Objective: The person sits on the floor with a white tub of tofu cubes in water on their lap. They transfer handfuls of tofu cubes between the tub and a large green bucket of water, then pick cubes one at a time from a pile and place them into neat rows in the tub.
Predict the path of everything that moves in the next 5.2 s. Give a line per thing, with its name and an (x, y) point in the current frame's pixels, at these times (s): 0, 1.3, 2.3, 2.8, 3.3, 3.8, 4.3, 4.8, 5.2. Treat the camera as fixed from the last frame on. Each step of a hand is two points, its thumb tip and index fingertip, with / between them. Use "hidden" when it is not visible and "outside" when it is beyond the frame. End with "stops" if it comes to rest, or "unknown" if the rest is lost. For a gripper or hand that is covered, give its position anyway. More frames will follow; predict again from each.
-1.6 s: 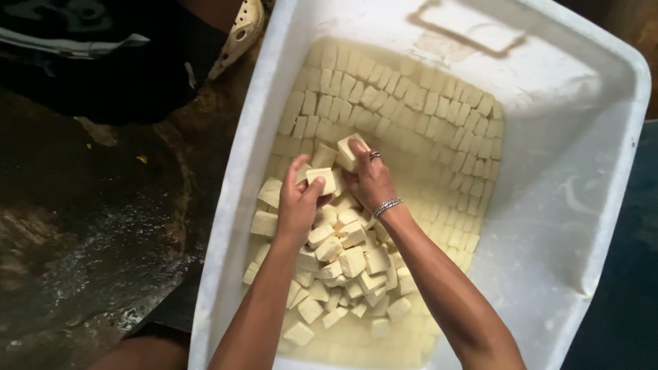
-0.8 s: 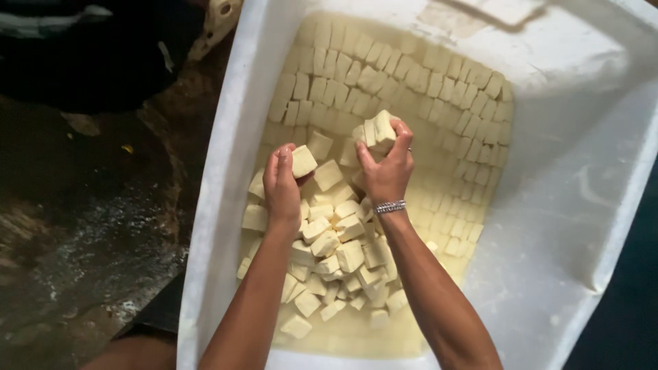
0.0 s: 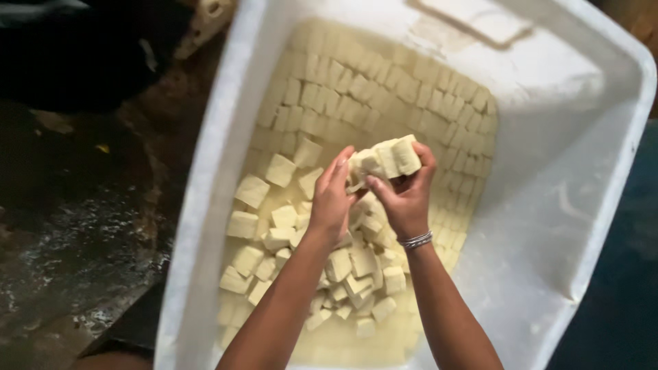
stack of tofu cubes: (391, 158) (444, 144) (354, 42) hidden hidden hidden hidden hidden hidden
tofu cube: (359, 168) (407, 151) hidden hidden hidden hidden hidden hidden hidden
left hand: (337, 162)/(350, 150) (374, 63)/(360, 40) (362, 100)/(357, 75) (367, 104)/(354, 74) (366, 104)/(364, 71) (365, 106)/(365, 70) (360, 101)/(351, 68) (350, 97)/(348, 59) (327, 63)/(306, 47)
right hand: (371, 180)/(409, 145) (420, 162)/(471, 138) (374, 66)/(355, 40) (354, 61)/(346, 45) (381, 47)/(364, 40) (415, 57)/(401, 46) (355, 67)/(335, 49) (451, 81)/(438, 69) (371, 182)/(371, 170)

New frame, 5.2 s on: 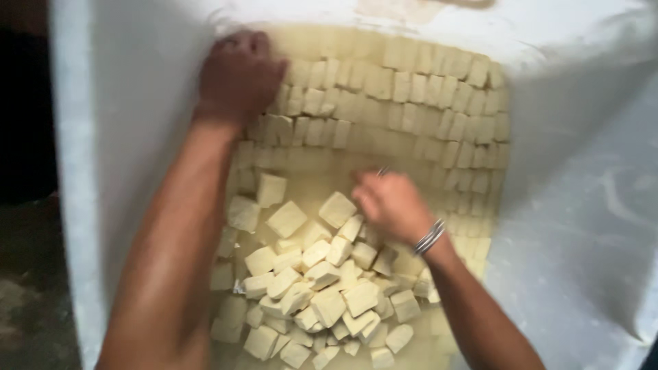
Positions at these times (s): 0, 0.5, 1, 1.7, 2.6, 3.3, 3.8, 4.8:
tofu cube: (337, 210) (286, 216) (281, 208) (321, 176) (361, 100) (248, 28) hidden hidden
left hand: (287, 61)/(262, 48) (311, 67)/(275, 69) (311, 76)/(279, 71) (315, 72)/(280, 55) (307, 67)/(280, 58) (315, 70)/(299, 45) (321, 66)/(302, 46) (300, 86)/(264, 52)
right hand: (361, 190)/(360, 175) (304, 222)/(297, 195) (293, 208)/(285, 187) (321, 187)/(327, 149) (363, 115)/(372, 91) (271, 48)/(265, 38) (288, 46)/(272, 36) (518, 133)/(511, 114)

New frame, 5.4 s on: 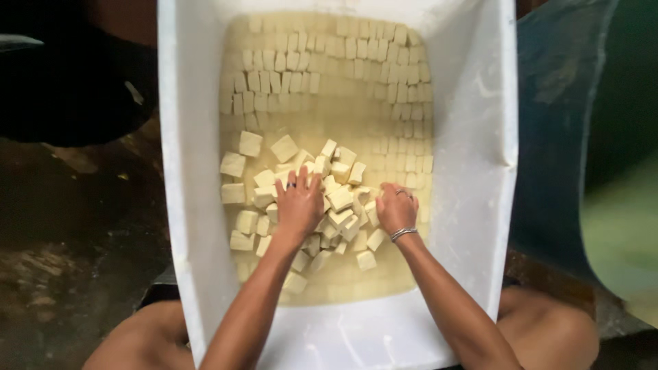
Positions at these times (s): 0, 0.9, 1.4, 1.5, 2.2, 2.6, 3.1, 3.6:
tofu cube: hidden (273, 217) (284, 230) (284, 230) hidden hidden (325, 270) (315, 249)
handful of tofu cubes: hidden (345, 174) (362, 172) (361, 173) (351, 179) (352, 189) (316, 180) (349, 194)
left hand: (321, 191)/(317, 174) (279, 220)/(268, 209) (293, 237)/(286, 224) (291, 237)/(283, 222) (313, 271)/(314, 262) (318, 281)/(323, 269) (328, 282)/(328, 273) (324, 251)/(326, 239)
right hand: (377, 197)/(383, 184) (334, 189)/(341, 169) (342, 180)/(356, 160) (344, 179)/(359, 160) (340, 189)/(351, 164) (342, 199)/(349, 171) (304, 197)/(312, 159) (345, 219)/(347, 176)

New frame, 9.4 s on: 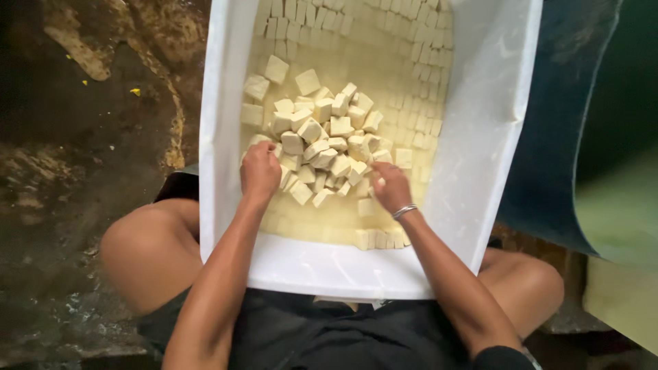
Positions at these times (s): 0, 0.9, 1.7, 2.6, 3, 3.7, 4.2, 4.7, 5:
tofu cube: (259, 144) (270, 131) hidden hidden hidden (311, 218) (327, 234) (334, 242) (323, 241)
tofu cube: (403, 158) (404, 156) (386, 185) (391, 183) (401, 187) (369, 207) (337, 244) (341, 240) (351, 243)
left hand: (274, 149)/(277, 143) (279, 139)/(276, 125) (285, 198)/(286, 185) (270, 182)/(269, 171) (272, 184)/(276, 180) (309, 225)/(307, 211) (323, 244)/(319, 237) (318, 253)/(321, 248) (313, 212)/(310, 211)
right hand: (371, 175)/(369, 162) (393, 155)/(412, 146) (383, 200)/(385, 184) (386, 188)/(392, 178) (392, 196)/(403, 183) (370, 218)/(372, 194) (338, 251)/(325, 243) (343, 237)/(338, 225) (358, 215)/(369, 202)

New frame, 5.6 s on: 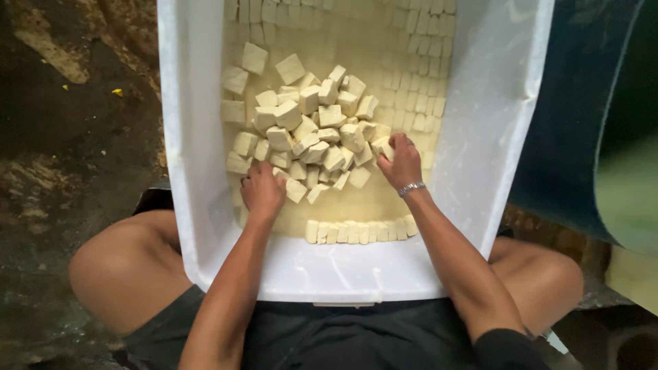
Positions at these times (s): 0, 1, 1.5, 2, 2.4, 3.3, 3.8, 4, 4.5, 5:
tofu cube: (385, 148) (329, 199) (290, 222) (279, 228) (284, 227) (303, 231) (303, 231) (303, 231) hidden hidden
tofu cube: (279, 176) (287, 205) hidden hidden hidden hidden hidden hidden hidden hidden
handful of tofu cubes: hidden hidden hidden hidden hidden (352, 103) (335, 92) (330, 98) (342, 103) (322, 161)
tofu cube: hidden hidden hidden hidden hidden hidden hidden hidden (323, 142) (310, 142)
left hand: (281, 175)/(269, 166) (301, 198)/(300, 182) (278, 217)/(273, 199) (270, 223)/(271, 208) (271, 233)/(276, 225) (277, 129)/(273, 115) (287, 154)/(296, 141) (290, 158)/(295, 140) (309, 123)/(319, 116) (292, 132)/(318, 126)
right hand: (376, 156)/(388, 142) (332, 212)/(330, 187) (298, 234)/(284, 221) (275, 225)/(274, 212) (289, 229)/(286, 221) (346, 113)/(354, 103) (330, 107)/(337, 80) (325, 108)/(327, 85) (342, 112)/(348, 94) (325, 174)/(327, 147)

